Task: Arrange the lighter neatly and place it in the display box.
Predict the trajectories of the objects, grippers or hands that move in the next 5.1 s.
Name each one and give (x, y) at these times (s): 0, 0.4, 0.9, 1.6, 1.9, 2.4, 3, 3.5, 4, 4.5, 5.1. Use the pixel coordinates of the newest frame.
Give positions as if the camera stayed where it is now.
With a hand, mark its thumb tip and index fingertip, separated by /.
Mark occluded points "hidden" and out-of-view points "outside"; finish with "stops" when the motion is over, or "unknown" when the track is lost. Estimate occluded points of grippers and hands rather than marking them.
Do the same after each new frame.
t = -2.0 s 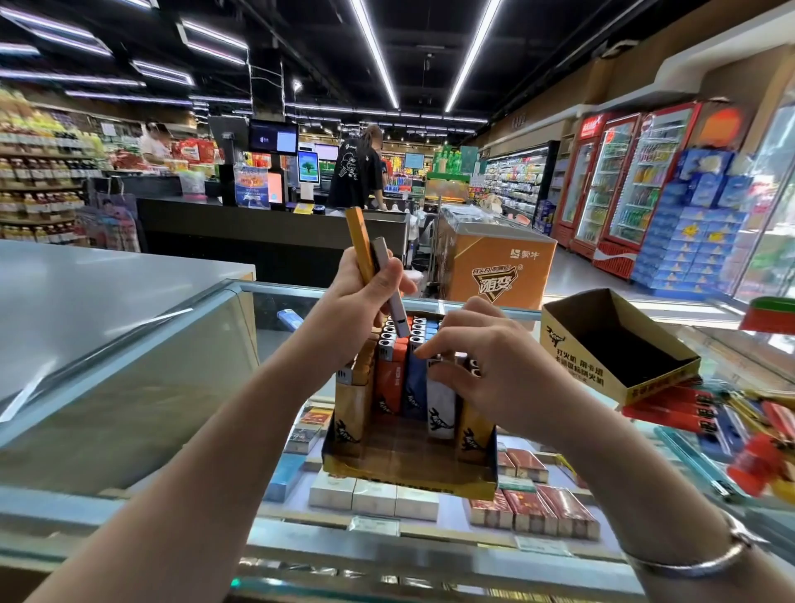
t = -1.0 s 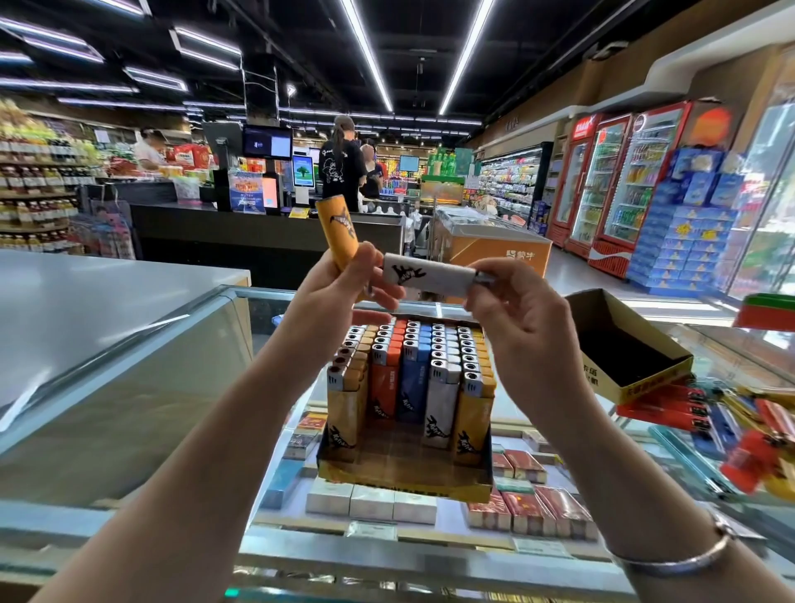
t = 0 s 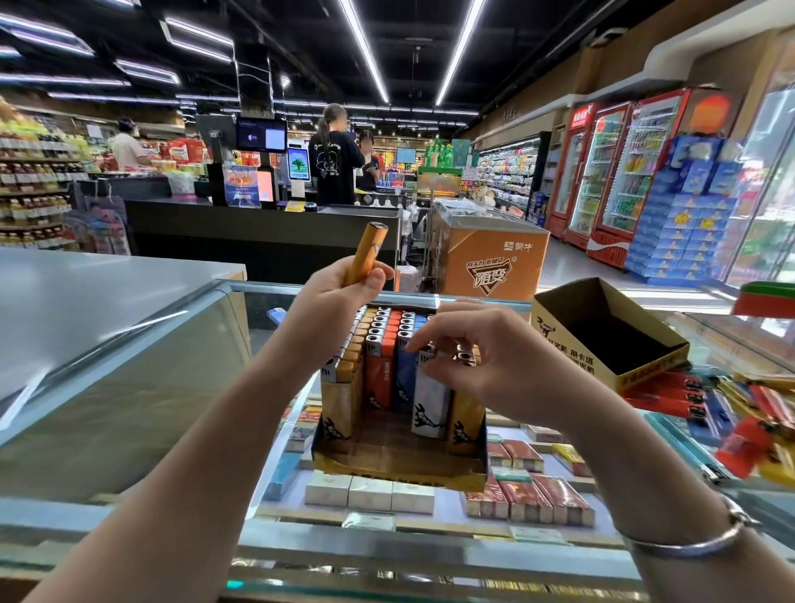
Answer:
yellow display box of lighters: (402, 408) (402, 408) (402, 408) (402, 408) (402, 408) (404, 408) (402, 409) (400, 407) (404, 404) (414, 402) (448, 402)
yellow lighter: (364, 257) (365, 258) (378, 267) (408, 287) (431, 297) (472, 375) (469, 413) (466, 411) (511, 425) stops
left hand: (380, 268)/(400, 275) (380, 269)/(384, 270) (390, 270)/(403, 275) (406, 296)/(371, 284) (415, 307)/(411, 271) (428, 350)/(446, 336) (426, 353)/(442, 343) (421, 349)/(441, 342) (421, 324)/(434, 304) (395, 324)/(394, 285) (359, 315)/(373, 294)
right hand: (416, 363)/(396, 348) (420, 362)/(403, 349) (418, 382)/(407, 362) (425, 312)/(447, 284) (445, 295)/(450, 271) (464, 349)/(454, 332) (446, 387)/(438, 375) (442, 383)/(455, 368) (444, 327)/(453, 321) (450, 326)/(453, 310) (469, 314)/(481, 307)

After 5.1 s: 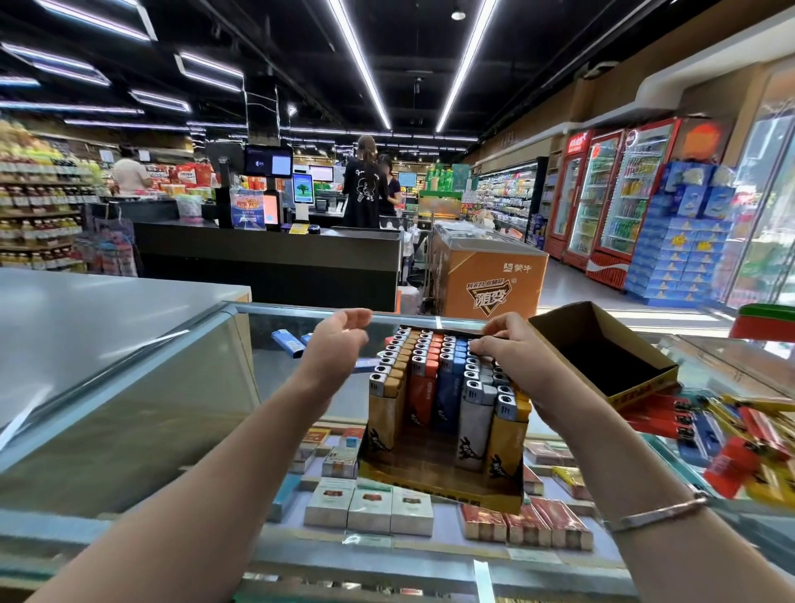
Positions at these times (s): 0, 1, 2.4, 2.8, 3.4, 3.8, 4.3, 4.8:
blue lighter: (365, 363) (343, 354) (334, 352) (334, 356) (450, 305) (455, 327) (455, 363) (448, 400)
blue lighter: (308, 338) (308, 338) hidden (322, 349) (426, 304) (425, 303) (369, 304) (387, 313)
blue lighter: (288, 342) (288, 342) (315, 351) (305, 380) (420, 322) (410, 321) (345, 289) (350, 304)
left hand: (360, 337)/(374, 317) (347, 357)/(344, 346) (330, 370)/(311, 360) (329, 378)/(319, 372) (454, 335)/(435, 312) (451, 310)/(437, 306) (374, 271)/(390, 279) (392, 286)/(395, 284)
right hand: (465, 337)/(476, 331) (466, 337)/(475, 329) (466, 336)/(474, 331) (465, 336)/(475, 330) (469, 293)/(460, 286) (476, 291)/(472, 296) (449, 330)/(433, 312) (437, 365)/(433, 358)

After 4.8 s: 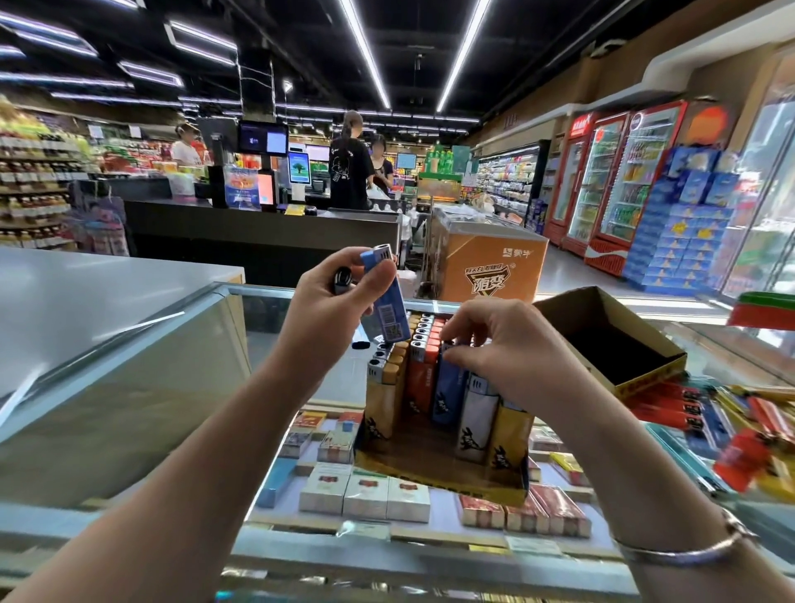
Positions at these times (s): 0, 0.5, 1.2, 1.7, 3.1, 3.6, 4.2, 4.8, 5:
blue lighter: (386, 295) (401, 283) (439, 312) (476, 311) (446, 400) stops
blue lighter: (345, 281) (337, 319) (380, 298) (370, 311) (350, 317) (402, 297) (429, 300) (451, 302) (463, 309)
left hand: (392, 266)/(395, 264) (385, 264)/(379, 262) (431, 319)/(446, 288) (421, 321)/(419, 310) (360, 276)/(369, 256) (383, 282)/(384, 269) (409, 299)/(396, 278) (440, 333)/(439, 295) (440, 380)/(467, 326)
right hand: (438, 351)/(434, 344) (447, 326)/(432, 326) (423, 348)/(445, 311) (473, 278)/(466, 261) (420, 359)/(437, 362) (433, 311)/(442, 301) (430, 334)/(444, 281) (483, 291)/(481, 283) (485, 283)/(491, 265)

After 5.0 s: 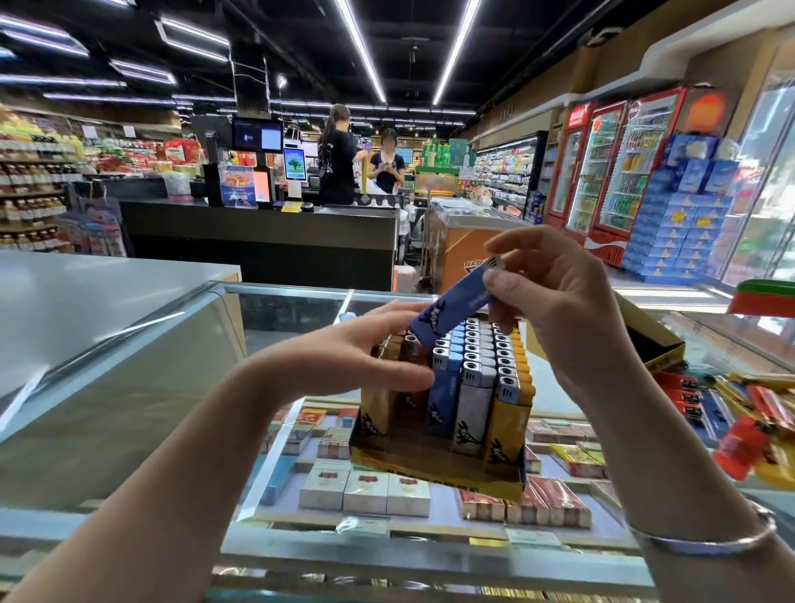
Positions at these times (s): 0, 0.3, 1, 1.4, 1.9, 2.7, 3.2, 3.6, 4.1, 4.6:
yellow display box of lighters: (441, 409) (441, 409) (441, 408) (441, 407) (442, 403) (495, 393) stops
blue lighter: (456, 302) (441, 372) (439, 394) (442, 404) (492, 398) stops
blue lighter: (347, 318) (347, 318) (347, 318) (347, 318) (347, 318) hidden hidden (359, 338) (329, 319) (401, 352)
left hand: (434, 374)/(461, 319) (417, 396)/(453, 335) (414, 391)/(450, 336) (414, 390)/(449, 339) (398, 413)/(416, 291) (383, 347)/(408, 321) (369, 333)/(360, 334) (346, 341)/(339, 319) (322, 332)/(310, 318) (396, 355)/(399, 352)
right hand: (479, 275)/(484, 256) (435, 344)/(422, 332) (429, 367)/(410, 351) (424, 377)/(418, 362) (464, 315)/(468, 308) (500, 320)/(498, 306) stops

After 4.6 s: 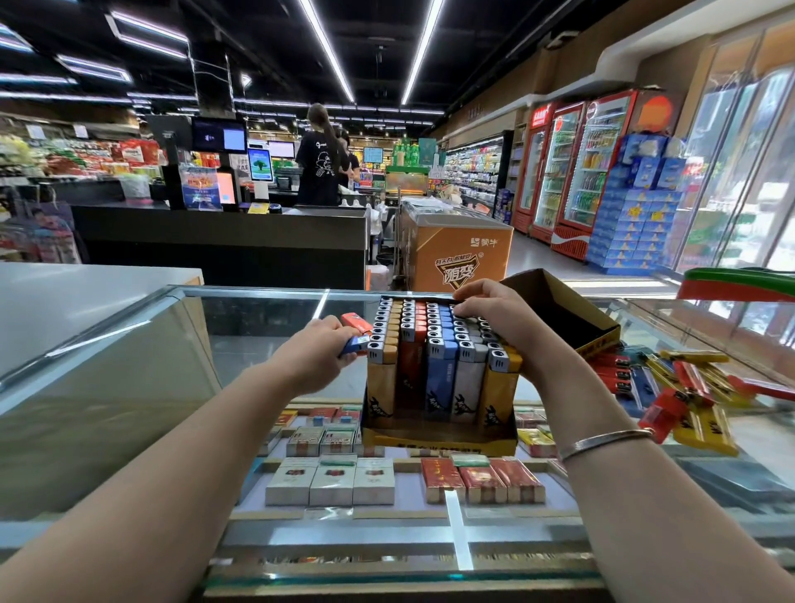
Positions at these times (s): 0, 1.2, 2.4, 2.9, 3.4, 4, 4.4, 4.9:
blue lighter: (353, 344) (340, 319) (321, 261) (320, 275) (297, 263) (318, 274) (335, 273) (351, 300)
red lighter: (352, 352) (331, 345) (421, 295) (406, 360) (404, 368) stops
red lighter: (356, 323) (343, 336) (350, 250) (349, 291) (339, 283) (377, 268) (439, 272) (415, 317)
left hand: (356, 350)/(360, 347) (344, 349)/(334, 334) (376, 262)/(378, 262) (370, 276)/(372, 280) (350, 263)/(341, 270) (366, 268)/(353, 261) (378, 289)/(376, 280) (384, 317)/(388, 317)
right hand: (450, 309)/(448, 297) (450, 307)/(447, 296) (430, 265)/(425, 243) (396, 338)/(389, 326) (395, 338)/(398, 339) (405, 281)/(410, 260) (461, 242)/(454, 225) (403, 293)/(392, 270)

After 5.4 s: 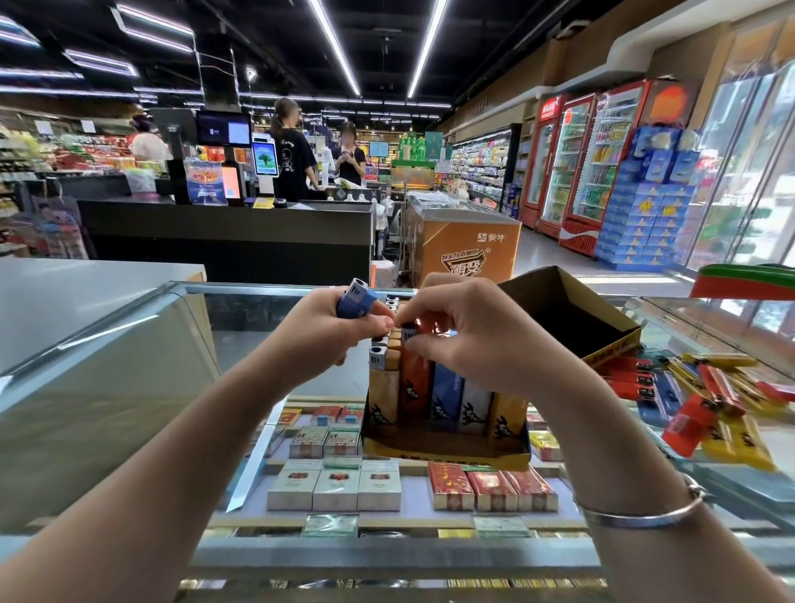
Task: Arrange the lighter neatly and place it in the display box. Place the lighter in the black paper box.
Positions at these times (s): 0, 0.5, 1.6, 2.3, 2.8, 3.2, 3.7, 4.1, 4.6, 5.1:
yellow display box of lighters: (447, 387) (447, 387) (447, 387) (448, 387) (446, 386) (446, 388) (448, 384) (447, 382) (326, 364) (245, 356)
blue lighter: (355, 300) (358, 301) (379, 301) (450, 348) (446, 393) stops
left hand: (388, 319)/(392, 324) (390, 320)/(392, 325) (382, 325)/(410, 302) (425, 385)/(448, 331) (420, 383)/(448, 330) (420, 383)/(445, 333) (438, 354)/(411, 274) (433, 340)/(402, 309) (308, 316)/(304, 326) (208, 308)/(219, 315)
right hand: (399, 343)/(384, 327) (402, 348)/(395, 336) (379, 317)/(371, 284) (439, 323)/(450, 302) (436, 372)/(450, 357) (426, 375)/(441, 363) (499, 289)/(522, 303) (480, 312)/(477, 341) (399, 317)/(383, 332) (331, 336)/(302, 328)

